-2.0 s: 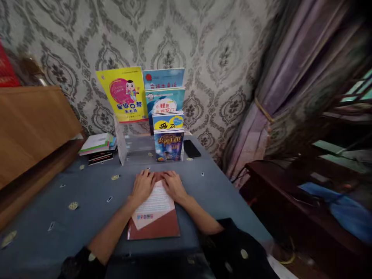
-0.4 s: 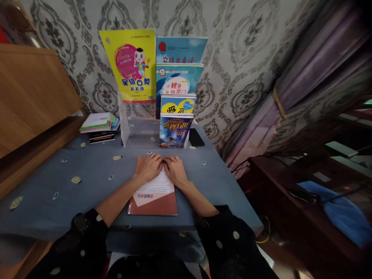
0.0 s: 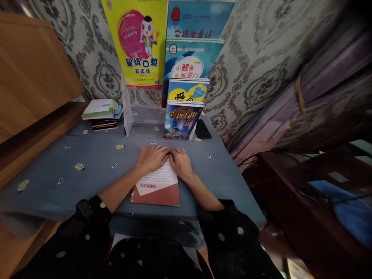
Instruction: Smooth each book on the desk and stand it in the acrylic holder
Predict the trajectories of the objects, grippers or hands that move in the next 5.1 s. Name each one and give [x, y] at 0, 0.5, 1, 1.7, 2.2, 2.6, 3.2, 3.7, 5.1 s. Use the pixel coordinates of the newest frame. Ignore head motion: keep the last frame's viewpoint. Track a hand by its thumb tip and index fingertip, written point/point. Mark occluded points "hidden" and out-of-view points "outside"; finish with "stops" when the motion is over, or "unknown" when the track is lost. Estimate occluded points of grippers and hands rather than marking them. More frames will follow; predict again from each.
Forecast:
thin reddish-brown children's picture book: [156, 175] [156, 175] [156, 175] [158, 169] [158, 170] [159, 168] [158, 168] [158, 168] [159, 164]
left hand: [168, 155]/[172, 152] [169, 155]/[172, 151] [168, 153]/[171, 148] [173, 155]/[177, 151] [171, 156]/[174, 155] [169, 154]/[174, 151] [171, 159]/[176, 157] [171, 161]/[174, 161] [171, 161]/[173, 161]
right hand: [171, 154]/[167, 152] [174, 153]/[169, 151] [176, 151]/[170, 145] [175, 152]/[169, 144] [175, 152]/[168, 147] [175, 154]/[167, 146] [175, 151]/[169, 149] stops

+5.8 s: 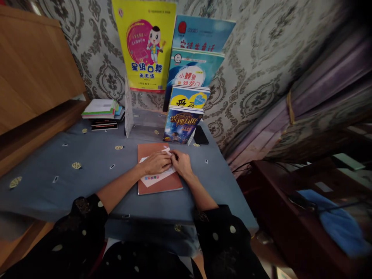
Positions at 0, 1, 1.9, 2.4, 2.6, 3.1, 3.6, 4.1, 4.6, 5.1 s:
left hand: [171, 165]/[170, 166] [171, 168]/[171, 169] [170, 169]/[173, 169] [173, 173]/[175, 171] [172, 174]/[175, 172] [173, 183]/[180, 182] [175, 185]/[181, 187] [174, 190]/[182, 189] [170, 199]/[181, 189] [150, 163]/[156, 155]
right hand: [172, 155]/[168, 152] [173, 155]/[168, 152] [174, 154]/[169, 152] [174, 155]/[169, 153] [175, 157]/[169, 154] [173, 160]/[168, 156] [172, 160]/[166, 159] stops

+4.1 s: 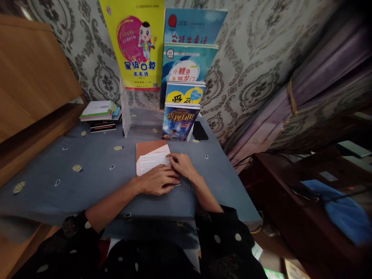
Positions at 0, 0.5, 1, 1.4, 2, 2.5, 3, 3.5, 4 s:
left hand: [174, 187]/[182, 186] [170, 196]/[181, 186] [150, 161]/[155, 153] [143, 152]/[144, 144] [142, 151]/[144, 145] [139, 157]/[143, 151] [138, 164]/[143, 157] [137, 166]/[142, 159] [136, 176]/[142, 170]
right hand: [170, 158]/[165, 157] [169, 158]/[165, 158] [169, 157]/[165, 158] [165, 157]/[162, 157] [143, 167]/[138, 159] [142, 168]/[138, 163] [146, 181]/[140, 173] [143, 197]/[138, 177] [143, 195]/[140, 169]

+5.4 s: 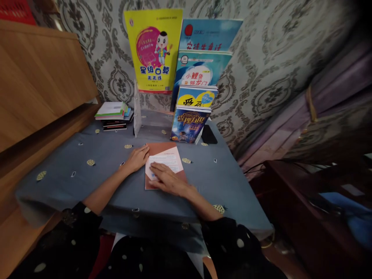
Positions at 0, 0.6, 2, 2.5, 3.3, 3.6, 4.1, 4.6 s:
thin reddish-brown children's picture book: [165, 165] [165, 165] [166, 183] [171, 192] [166, 176] stops
left hand: [148, 153]/[151, 147] [148, 153]/[151, 147] [144, 213]/[154, 199] [144, 196]/[152, 188] [148, 157]/[151, 155] [148, 157]/[151, 154] stops
right hand: [149, 183]/[147, 168] [168, 154]/[170, 145] [171, 182]/[169, 168] [190, 196]/[181, 185] [184, 179]/[179, 174] [182, 178]/[176, 173] [156, 168]/[152, 158] [166, 161]/[167, 152]

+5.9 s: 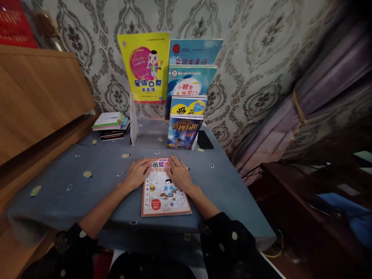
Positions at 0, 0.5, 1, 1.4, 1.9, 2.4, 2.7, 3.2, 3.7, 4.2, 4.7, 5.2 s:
left hand: [149, 167]/[152, 163] [151, 167]/[154, 160] [155, 169]/[158, 160] [159, 168]/[161, 160] [165, 169]/[167, 160] [164, 169]/[167, 160] [162, 168]/[166, 161] [163, 169]/[165, 162] [163, 170]/[165, 162] [162, 177]/[165, 164] [161, 182]/[163, 168] [161, 190]/[162, 173]

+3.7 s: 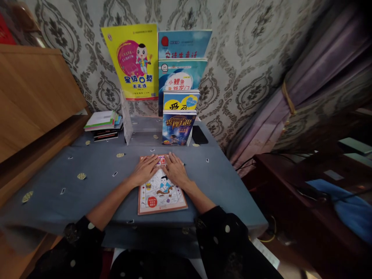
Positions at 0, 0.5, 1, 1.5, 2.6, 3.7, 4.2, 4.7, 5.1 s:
left hand: [159, 167]/[161, 159] [158, 174]/[160, 162] [157, 180]/[158, 165] [157, 187]/[158, 171] [153, 178]/[151, 163] unknown

